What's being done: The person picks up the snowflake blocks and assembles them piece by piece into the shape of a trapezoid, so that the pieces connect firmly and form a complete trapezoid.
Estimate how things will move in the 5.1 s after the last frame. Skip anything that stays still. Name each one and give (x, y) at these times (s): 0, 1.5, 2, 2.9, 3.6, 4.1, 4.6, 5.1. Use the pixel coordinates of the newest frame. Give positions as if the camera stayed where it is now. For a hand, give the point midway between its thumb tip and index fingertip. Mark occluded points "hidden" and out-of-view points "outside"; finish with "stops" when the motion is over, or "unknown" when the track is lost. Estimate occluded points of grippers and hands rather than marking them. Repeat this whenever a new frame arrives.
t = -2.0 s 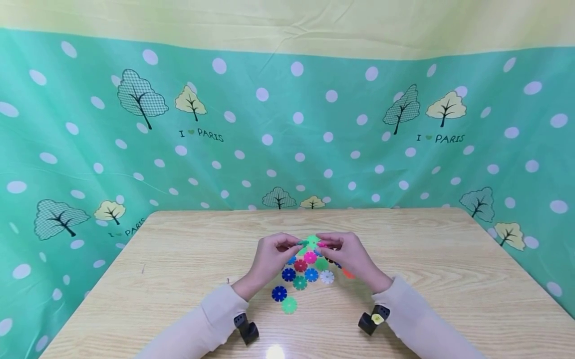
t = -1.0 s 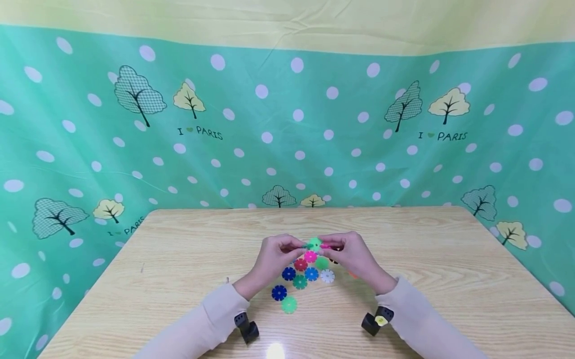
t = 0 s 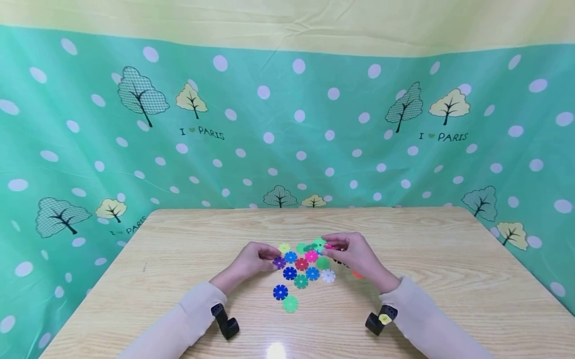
multicolored snowflake block chain: (333, 252) (333, 251) (332, 250) (334, 251) (335, 258) (336, 262) stops
purple snowflake block: (279, 262) (285, 254) (294, 247) (298, 248) (302, 249) (302, 247) (305, 248) (305, 251)
left hand: (275, 264) (286, 256) (294, 250) (298, 251) (302, 250) (301, 249) (304, 251) (305, 253)

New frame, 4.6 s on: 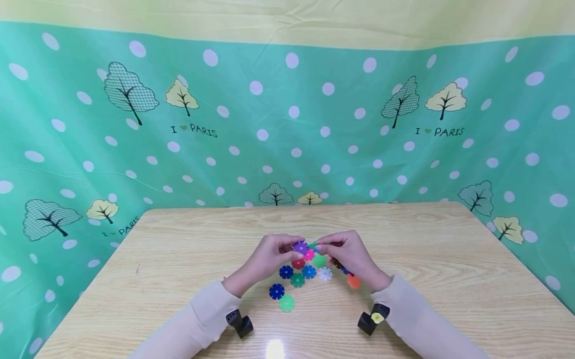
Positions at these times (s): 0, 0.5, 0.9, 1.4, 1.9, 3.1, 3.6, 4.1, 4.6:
dark blue snowflake block: (277, 291) (277, 291) (277, 291) (277, 291) (276, 291) (271, 285) (282, 248) (288, 240) (292, 242)
left hand: (300, 251) (301, 252) (297, 254) (273, 289) (273, 293) (271, 289) (279, 250) (284, 244) (289, 245)

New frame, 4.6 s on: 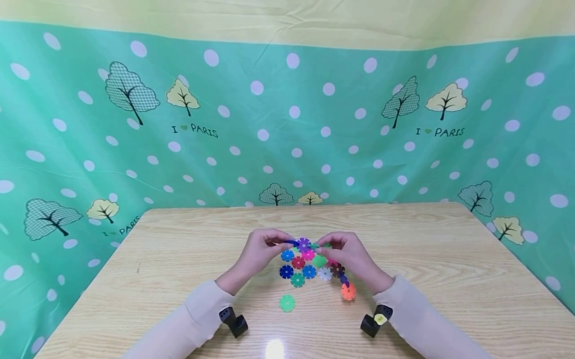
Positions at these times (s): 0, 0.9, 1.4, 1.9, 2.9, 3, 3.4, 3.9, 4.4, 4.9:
multicolored snowflake block chain: (332, 262) (338, 266) (338, 267) (339, 266) (345, 275) (345, 275) (348, 276) stops
purple snowflake block: (304, 245) (308, 246) (309, 247) (310, 249) (320, 260) stops
dark blue snowflake block: (293, 242) (299, 244) (299, 244) (302, 246) (310, 251) stops
dark blue snowflake block: (287, 271) (287, 271) (287, 271) (287, 271) (287, 271) (287, 272) (286, 272) (283, 273) (287, 258) (296, 250)
left hand: (290, 245) (297, 246) (295, 246) (297, 248) (281, 272) (282, 273) (282, 273) (282, 276) (285, 260) (294, 250)

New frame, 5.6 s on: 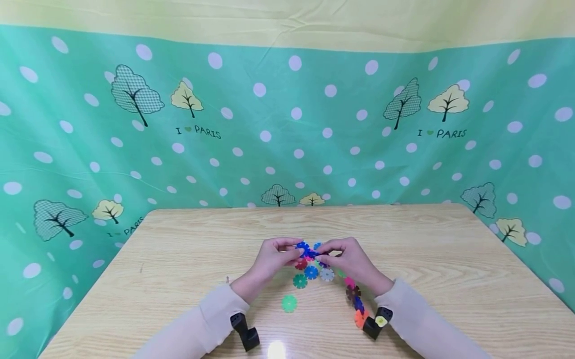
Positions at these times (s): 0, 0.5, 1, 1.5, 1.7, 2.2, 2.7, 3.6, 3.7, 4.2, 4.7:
multicolored snowflake block chain: (347, 279) (347, 278) (345, 280) (343, 284) (343, 287) (346, 293) (347, 293) (337, 297) (333, 299) (313, 306) (301, 305)
purple snowflake block: (324, 263) (324, 262) (324, 263) (324, 264) (324, 268) (329, 271) (330, 272) (332, 275) (329, 278) (316, 284) (308, 286)
dark blue snowflake block: (312, 253) (312, 252) (311, 251) (314, 255) (314, 259) (321, 262) (323, 263) (329, 263) (327, 265) (319, 272) (314, 275)
dark blue snowflake block: (302, 248) (304, 249) (304, 246) (306, 249) (307, 252) (314, 254) (315, 255) (325, 251) (325, 253) (320, 260) (317, 264)
light green snowflake block: (289, 303) (289, 303) (289, 303) (289, 303) (289, 303) (289, 303) (289, 304) (286, 288) (288, 283) (296, 272) (303, 271)
left hand: (299, 248) (299, 249) (299, 246) (301, 250) (301, 254) (285, 293) (287, 306) (285, 288) (286, 283) (292, 272) (300, 270)
right hand: (312, 258) (313, 256) (311, 255) (310, 248) (309, 251) (314, 252) (315, 252) (326, 253) (326, 255) (320, 263) (317, 265)

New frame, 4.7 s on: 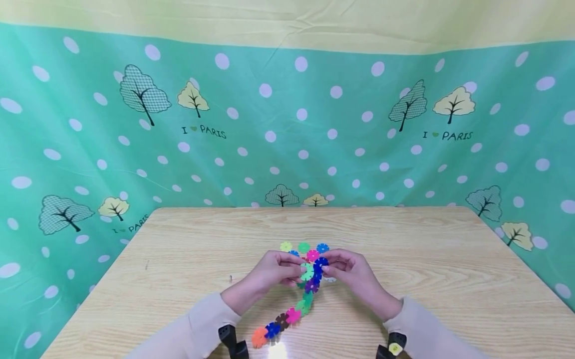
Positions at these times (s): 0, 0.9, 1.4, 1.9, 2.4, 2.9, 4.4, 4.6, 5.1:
multicolored snowflake block chain: (305, 305) (294, 300) (293, 300) (291, 307) (296, 306) (306, 304) (308, 301) stops
purple snowflake block: (312, 286) (305, 287) (304, 290) (302, 293) (307, 292) (318, 290) (318, 286) stops
dark blue snowflake block: (317, 275) (313, 281) (311, 283) (310, 290) (314, 291) (325, 287) (325, 284) stops
dark blue snowflake block: (321, 264) (320, 270) (318, 270) (318, 276) (324, 275) (334, 272) (334, 269) stops
light green snowflake block: (306, 271) (309, 274) (310, 275) (306, 281) (310, 278) (321, 276) (322, 273) stops
yellow snowflake block: (286, 246) (286, 246) (286, 246) (286, 246) (286, 246) (286, 246) (275, 251) (280, 254) (298, 265)
left hand: (303, 270) (305, 274) (305, 275) (301, 277) (299, 274) (280, 247) (274, 253) (278, 254) (295, 265)
right hand: (320, 265) (319, 272) (318, 274) (308, 278) (309, 279) (320, 278) (320, 275) stops

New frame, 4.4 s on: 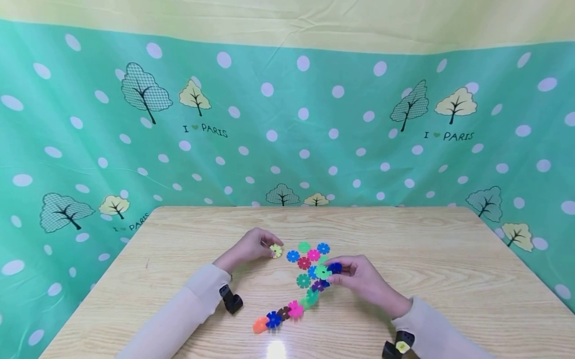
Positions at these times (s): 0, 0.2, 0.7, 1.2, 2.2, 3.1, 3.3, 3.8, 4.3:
dark blue snowflake block: (326, 283) (326, 281) (326, 280) (325, 280) (324, 277) (324, 280) (325, 282) (328, 282) (339, 286)
dark blue snowflake block: (335, 268) (335, 266) (336, 265) (335, 265) (336, 264) (335, 267) (336, 267) (337, 267) (349, 268)
yellow snowflake block: (276, 250) (282, 253) (300, 264) (308, 268) (314, 266) (314, 269) (313, 268) (314, 270) (325, 274)
left hand: (275, 252) (279, 254) (296, 264) (304, 271) (310, 270) (309, 271) (308, 270) (308, 270) (301, 273)

